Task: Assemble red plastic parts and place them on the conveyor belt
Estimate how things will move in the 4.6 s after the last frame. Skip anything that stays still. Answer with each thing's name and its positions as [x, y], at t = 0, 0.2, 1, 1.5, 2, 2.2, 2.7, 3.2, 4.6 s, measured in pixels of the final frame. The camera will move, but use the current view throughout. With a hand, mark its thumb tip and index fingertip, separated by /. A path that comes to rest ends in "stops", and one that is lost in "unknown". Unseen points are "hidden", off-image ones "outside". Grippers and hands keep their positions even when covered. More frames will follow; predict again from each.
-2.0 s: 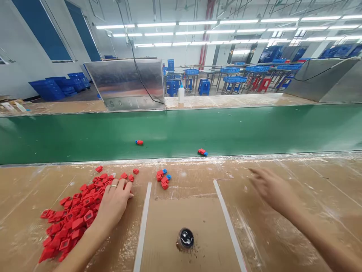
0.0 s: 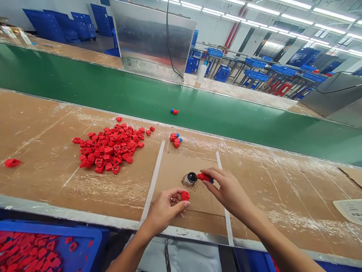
red and blue plastic assembly: [205, 178] [200, 177] [197, 181] [196, 182] [195, 180] [195, 176] [192, 188] [187, 200] [199, 203]
red hollow plastic cap: [185, 196] [185, 204] [187, 206] [187, 206] [187, 206] [185, 205] [183, 202] [184, 204] [187, 204]
left hand: [192, 203]/[190, 197] [191, 210]/[189, 209] [193, 215]/[190, 214] [193, 214]/[189, 214] [193, 214]/[190, 212] [190, 212]/[189, 206] [188, 208]/[188, 203] [188, 209]/[192, 204] [191, 210]/[192, 210]
right hand: [205, 179]/[199, 174] [200, 177]/[195, 175] [198, 181]/[196, 181] [198, 183]/[196, 182] [198, 180]/[196, 179] [200, 176]/[197, 173] [199, 190]/[195, 183] [192, 203]/[187, 196] [198, 209]/[195, 205]

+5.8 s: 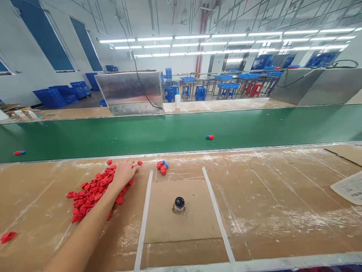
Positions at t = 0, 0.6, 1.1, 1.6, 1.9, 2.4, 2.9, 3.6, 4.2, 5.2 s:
red and blue plastic assembly: [210, 138] [210, 138] [218, 151] [217, 197] [218, 195] [195, 202] [187, 206] [185, 208] [184, 208] [174, 229]
red hollow plastic cap: hidden hidden [149, 199] [164, 216] [175, 226] [173, 233] [172, 233] [171, 234] [172, 233] [174, 242]

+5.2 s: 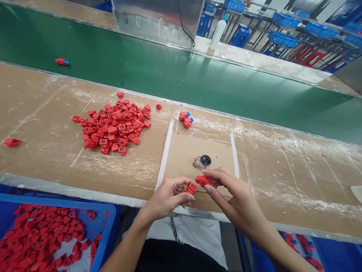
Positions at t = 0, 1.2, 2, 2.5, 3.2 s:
red and blue plastic assembly: [205, 181] [196, 193] [197, 189] [197, 187] [197, 183]
left hand: [197, 197]/[200, 190] [194, 198]/[198, 199] [195, 193]/[198, 195] [196, 191]/[196, 195] [196, 188]/[198, 187]
right hand: [207, 185]/[203, 175] [200, 197]/[191, 196] [201, 193]/[197, 195] [200, 191]/[197, 193] [202, 187]/[197, 190]

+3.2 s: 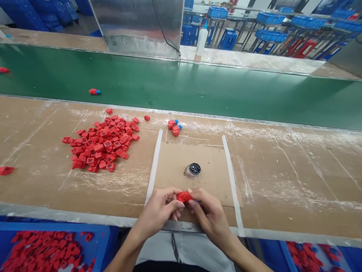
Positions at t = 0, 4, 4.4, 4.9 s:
red and blue plastic assembly: [94, 91] [122, 69] [225, 149] [218, 182]
red hollow plastic cap: hidden [143, 171] [151, 173] [183, 188]
left hand: [186, 201]/[190, 199] [144, 173]/[147, 166] [156, 178]/[156, 172] [186, 194]/[187, 187]
right hand: [192, 201]/[187, 204] [148, 94]/[148, 90] [232, 150]/[228, 140] [225, 179]/[222, 172]

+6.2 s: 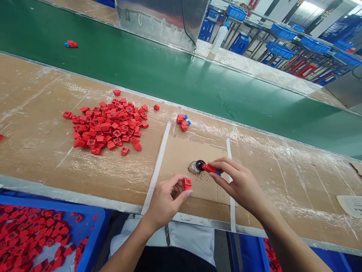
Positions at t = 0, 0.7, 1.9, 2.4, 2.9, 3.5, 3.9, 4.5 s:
right hand: [212, 172]/[207, 167] [211, 173]/[206, 171] [210, 173]/[207, 170] [210, 173]/[205, 172] [215, 168]/[211, 163] [213, 168]/[211, 162] [214, 169]/[211, 163] [217, 167]/[213, 161]

